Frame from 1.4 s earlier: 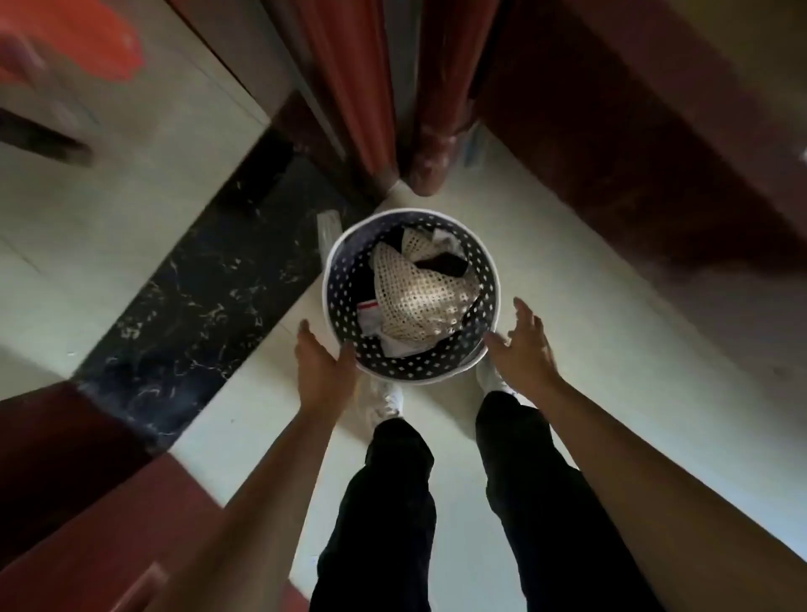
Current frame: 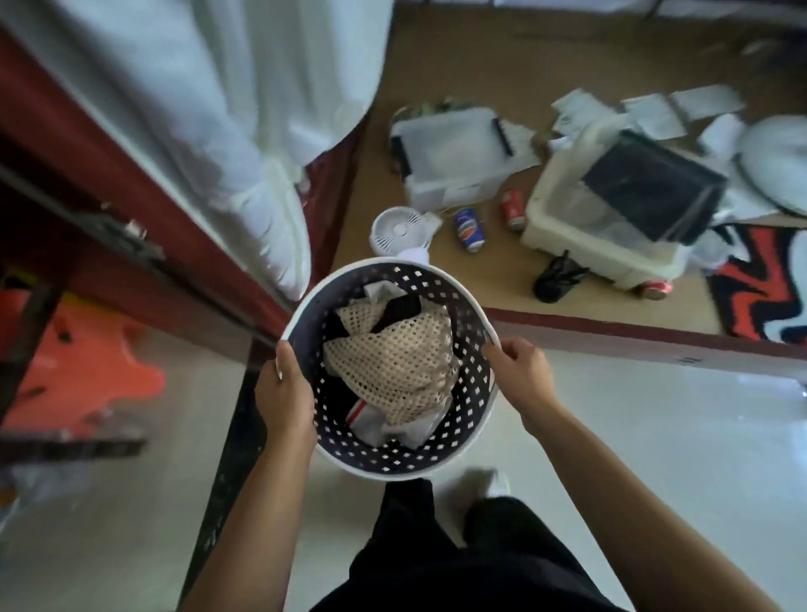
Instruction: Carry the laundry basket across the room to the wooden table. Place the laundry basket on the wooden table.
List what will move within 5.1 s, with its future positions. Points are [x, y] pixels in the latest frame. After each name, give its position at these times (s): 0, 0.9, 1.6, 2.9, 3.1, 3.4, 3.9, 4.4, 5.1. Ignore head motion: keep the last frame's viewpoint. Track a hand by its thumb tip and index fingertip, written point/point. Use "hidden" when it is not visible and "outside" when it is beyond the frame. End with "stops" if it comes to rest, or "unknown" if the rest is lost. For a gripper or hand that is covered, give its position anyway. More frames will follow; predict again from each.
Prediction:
round perforated laundry basket with clothes: [390, 367] outside outside outside outside outside outside outside outside
left hand: [278, 340]/[298, 354] outside outside outside outside outside outside outside outside
right hand: [489, 344]/[484, 353] outside outside outside outside outside outside outside outside

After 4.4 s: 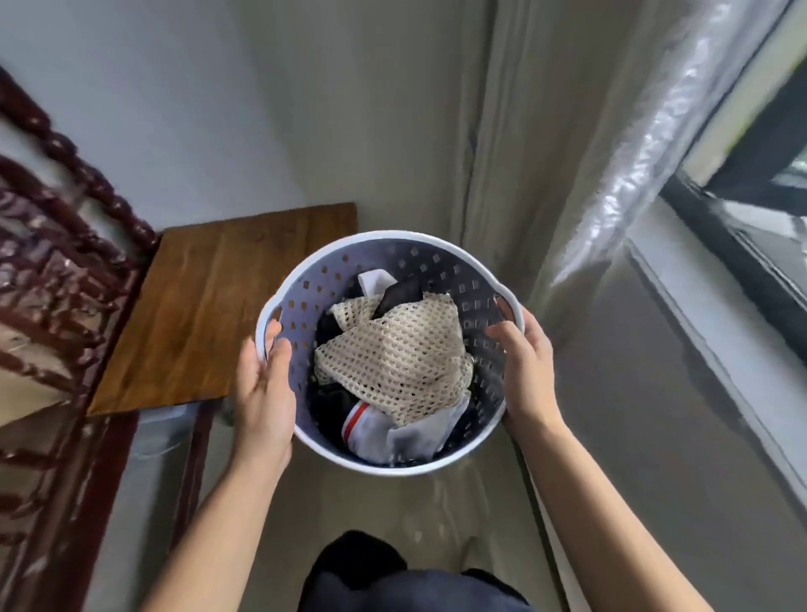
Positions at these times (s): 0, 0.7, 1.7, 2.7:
round perforated laundry basket with clothes: [391, 352] [265, 252] [254, 231] [213, 191]
left hand: [281, 342]/[280, 322] [211, 264]/[205, 258] [247, 260]/[195, 258] [192, 224]/[160, 210]
right hand: [486, 333]/[481, 304] [306, 228]/[315, 223] [291, 237]/[316, 211] [253, 198]/[270, 173]

